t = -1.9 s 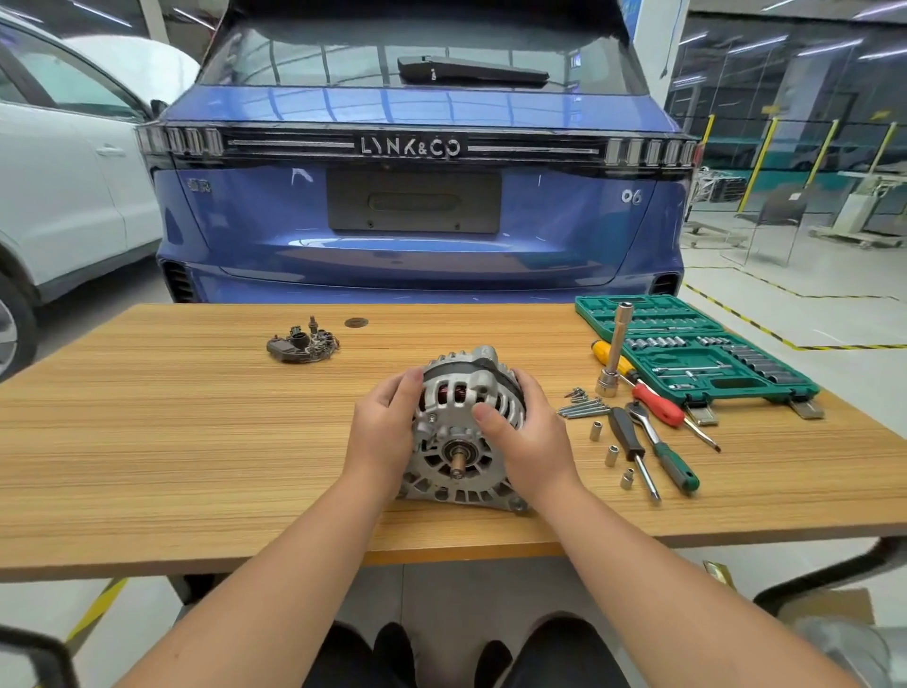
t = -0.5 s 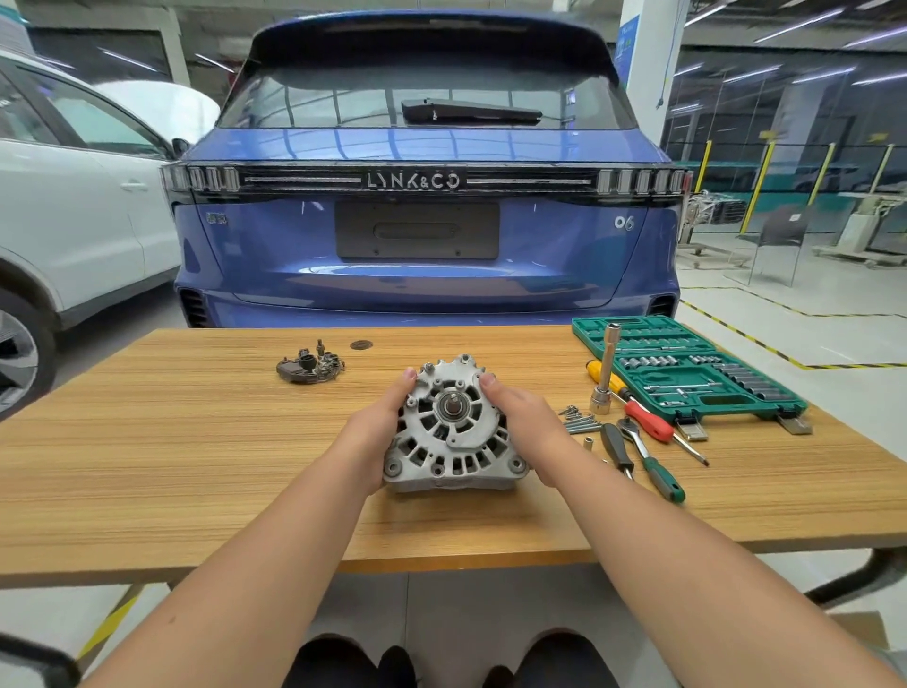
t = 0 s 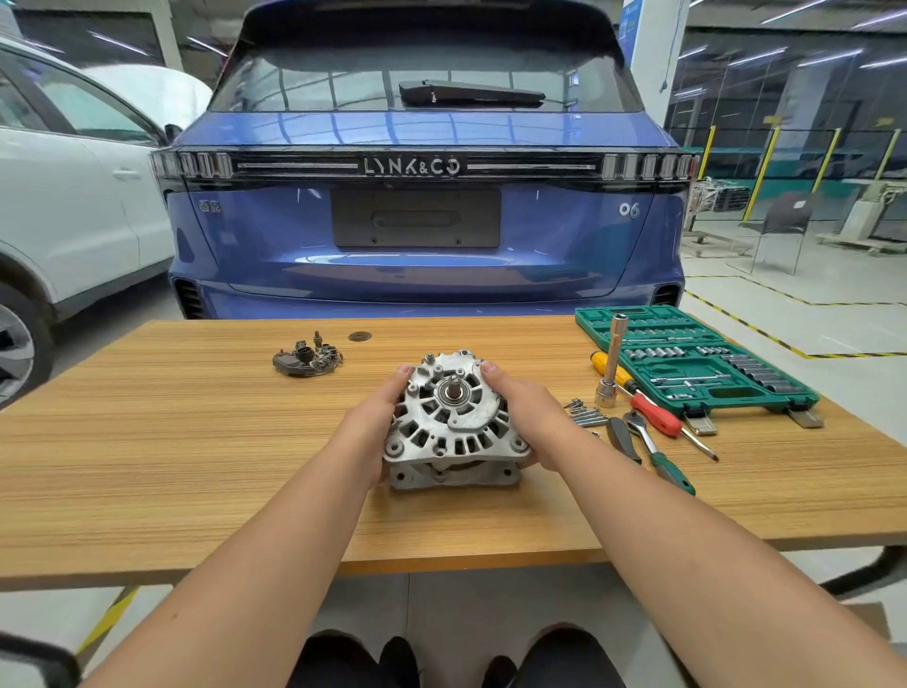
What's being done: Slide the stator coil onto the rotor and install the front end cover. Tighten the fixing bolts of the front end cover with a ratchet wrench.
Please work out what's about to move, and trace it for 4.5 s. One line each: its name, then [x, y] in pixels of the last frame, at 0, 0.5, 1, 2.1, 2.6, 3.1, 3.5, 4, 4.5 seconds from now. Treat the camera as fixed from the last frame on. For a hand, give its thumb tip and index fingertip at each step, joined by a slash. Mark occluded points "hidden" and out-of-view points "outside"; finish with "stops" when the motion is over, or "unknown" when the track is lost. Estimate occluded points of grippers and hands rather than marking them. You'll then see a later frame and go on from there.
long steel bolt: [583, 425] [583, 425] [583, 425] [583, 425] [583, 425] [585, 432] [563, 383] [446, 442] [433, 439]
left hand: [417, 368]/[431, 406] [412, 375]/[431, 405] [408, 378]/[419, 401] [393, 405]/[417, 413] [423, 439]/[393, 385] [406, 430]/[417, 410] [407, 430]/[415, 407] [414, 431]/[409, 400] [416, 432]/[408, 401]
right hand: [483, 357]/[497, 382] [479, 364]/[484, 388] [483, 375]/[485, 393] [613, 422]/[602, 423] [612, 419]/[600, 424] [598, 421]/[591, 422] [579, 375]/[573, 380] [457, 422]/[454, 428] [437, 422]/[437, 444]

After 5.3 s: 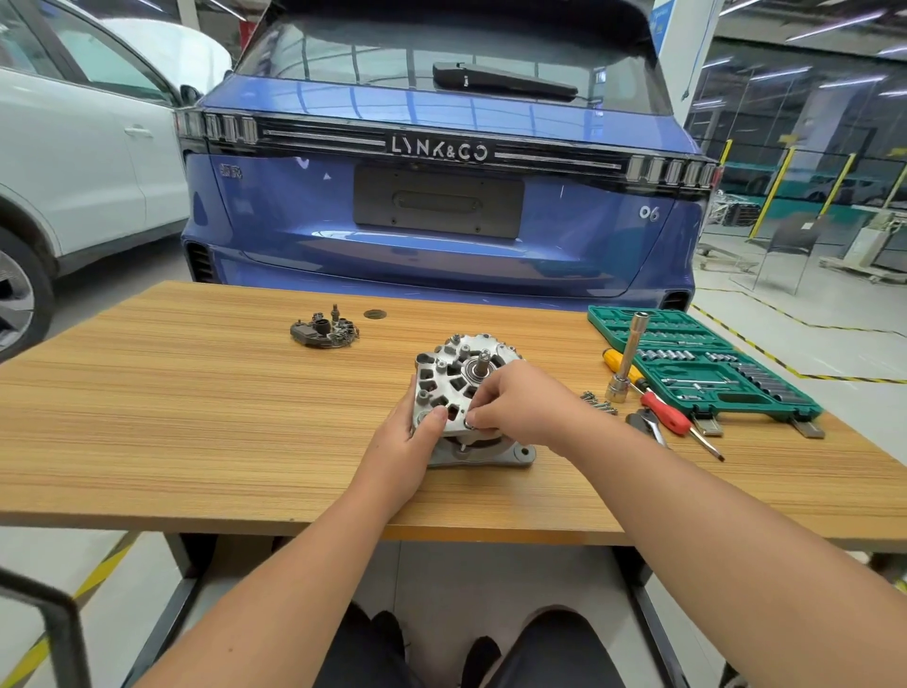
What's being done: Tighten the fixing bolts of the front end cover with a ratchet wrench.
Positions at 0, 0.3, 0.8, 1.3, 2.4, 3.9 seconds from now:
long steel bolt: [589, 413] [589, 413] [589, 413] [598, 422] [542, 384] [528, 374]
left hand: [442, 406]/[433, 380] [440, 405]/[438, 382] [432, 405]/[442, 390] [425, 399]/[440, 390] [423, 396]/[441, 405] [379, 371]/[401, 386]
right hand: [468, 414]/[469, 422] [498, 385]/[500, 391] [621, 411]/[613, 418] [619, 416]/[611, 419] [536, 370]/[543, 385] [623, 411]/[599, 400]

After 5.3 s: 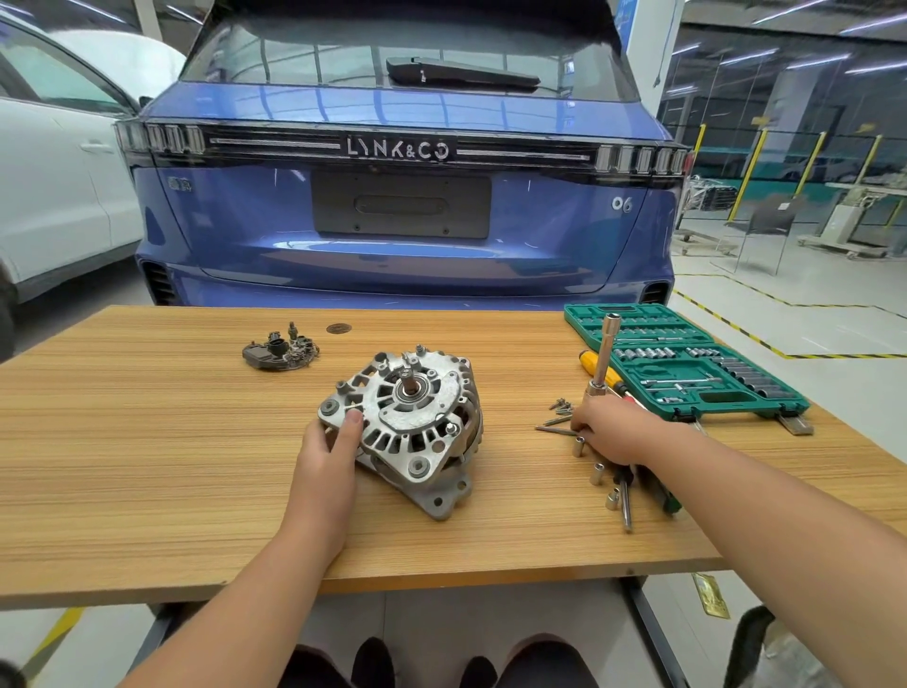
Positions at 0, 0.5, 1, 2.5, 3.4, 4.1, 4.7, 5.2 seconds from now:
silver alternator: [410, 427] [412, 429] [431, 425] [430, 424] [429, 426] [429, 425] [430, 427] [429, 435]
long steel bolt: [558, 431] [530, 380] [465, 324] [453, 347] stops
long steel bolt: [558, 420] [558, 420] [558, 420] [558, 420] [558, 420] [561, 422] [476, 333] [381, 406]
left hand: [348, 409]/[354, 410] [316, 396]/[345, 403] [365, 424]/[371, 403] [375, 427]/[388, 404] [373, 427]/[387, 406] [370, 428]/[391, 412] [349, 421]/[374, 413] [365, 437]/[372, 418]
right hand: [583, 429]/[575, 432] [542, 352]/[539, 337] [476, 300]/[477, 294] [448, 345]/[449, 365] [587, 384]/[584, 392] [590, 421]/[583, 420] [500, 308]/[507, 303] [403, 385]/[403, 378]

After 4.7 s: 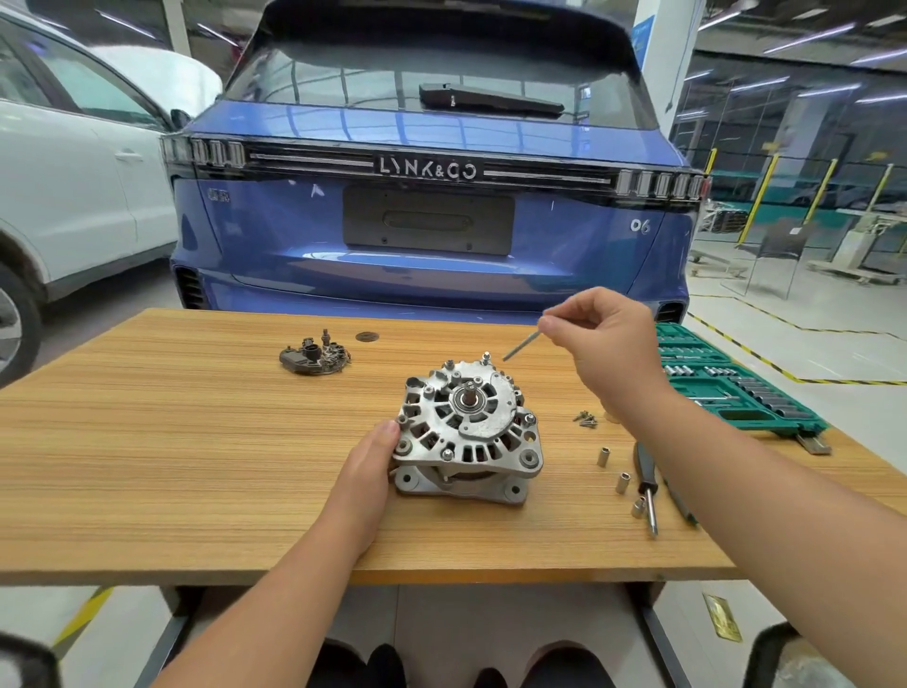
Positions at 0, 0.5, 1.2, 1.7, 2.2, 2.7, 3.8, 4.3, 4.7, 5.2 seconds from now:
long steel bolt: [523, 343] [441, 406] [458, 395] [461, 401] [417, 364] [414, 382] [420, 391] [419, 373] stops
left hand: [396, 422]/[413, 416] [410, 437]/[412, 421] [408, 438]/[411, 424] [410, 436]/[410, 423] [414, 432]/[411, 398] [422, 432]/[412, 396] [429, 439]/[421, 406] [445, 451]/[423, 400] [435, 447]/[416, 397] [420, 425]/[434, 418]
right hand: [540, 321]/[549, 318] [454, 389]/[458, 382] [478, 375]/[476, 372] [479, 382]/[474, 379] [426, 347]/[424, 348] [428, 357]/[429, 364] [409, 386]/[422, 378] [441, 344]/[450, 354] [522, 381]/[526, 410] [507, 393]/[497, 417]

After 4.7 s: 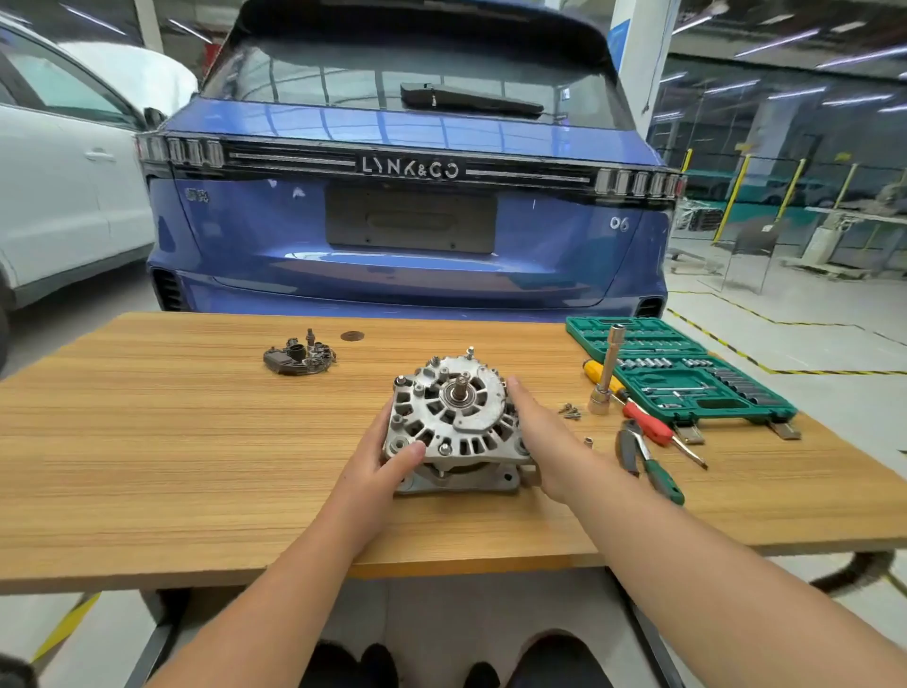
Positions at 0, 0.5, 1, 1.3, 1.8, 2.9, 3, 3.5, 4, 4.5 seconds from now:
silver alternator: [456, 424] [456, 426] [458, 417] [458, 402] stops
black-handled socket driver: [628, 451] [628, 451] [628, 451] [628, 451] [628, 451] [635, 479] [642, 477] [637, 390] [627, 385] [619, 394]
left hand: [422, 441]/[402, 392] [407, 420]/[420, 414] [413, 407]/[424, 400] [416, 395]/[423, 388] [412, 388]/[403, 392] [577, 460]/[572, 440] [579, 455]/[570, 434] [590, 445]/[580, 439] [590, 453]/[581, 466] [591, 454]/[580, 469]
right hand: [506, 374]/[511, 403] [492, 387]/[483, 411] [491, 375]/[488, 394] [490, 367]/[483, 386] [510, 362]/[522, 384] [622, 451]/[632, 442] [624, 451]/[635, 439] [624, 378]/[635, 354] [608, 384]/[613, 332] [601, 395]/[600, 345]

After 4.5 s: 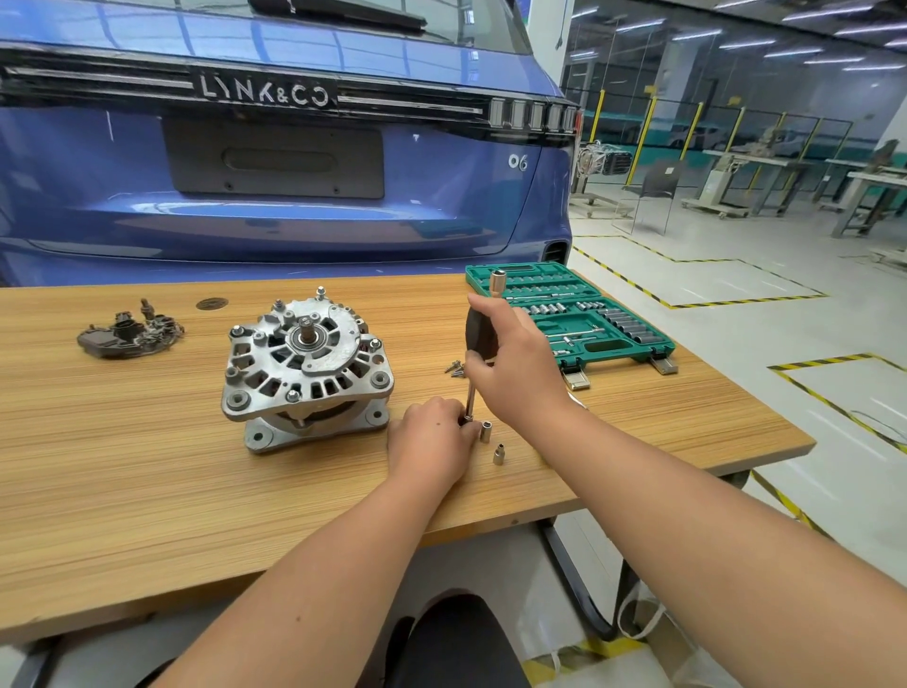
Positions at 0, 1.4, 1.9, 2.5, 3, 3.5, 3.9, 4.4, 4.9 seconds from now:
black-handled socket driver: [478, 350] [425, 391] [406, 399] [402, 398] [403, 398] [404, 399] [398, 398] [384, 403] [384, 408]
green-handled ratchet wrench: hidden [524, 380] [486, 366] [474, 354] [472, 356] [474, 354] [510, 346] [474, 340] [454, 317]
small chrome socket: [466, 421] hidden hidden hidden hidden hidden hidden hidden [389, 473]
left hand: [473, 414]/[460, 431] [433, 442]/[419, 465] [423, 452]/[411, 466] [413, 450]/[407, 469] [413, 450]/[407, 472] [414, 452]/[407, 473] [413, 453]/[404, 479] [409, 450]/[399, 475] [413, 463]/[401, 478]
right hand: [473, 351]/[468, 295] [487, 362]/[474, 324] [436, 345]/[397, 306] [444, 358]/[394, 321] [456, 353]/[393, 330] [453, 351]/[389, 327] [385, 413]/[425, 453] [400, 332]/[362, 351] [394, 330]/[384, 348]

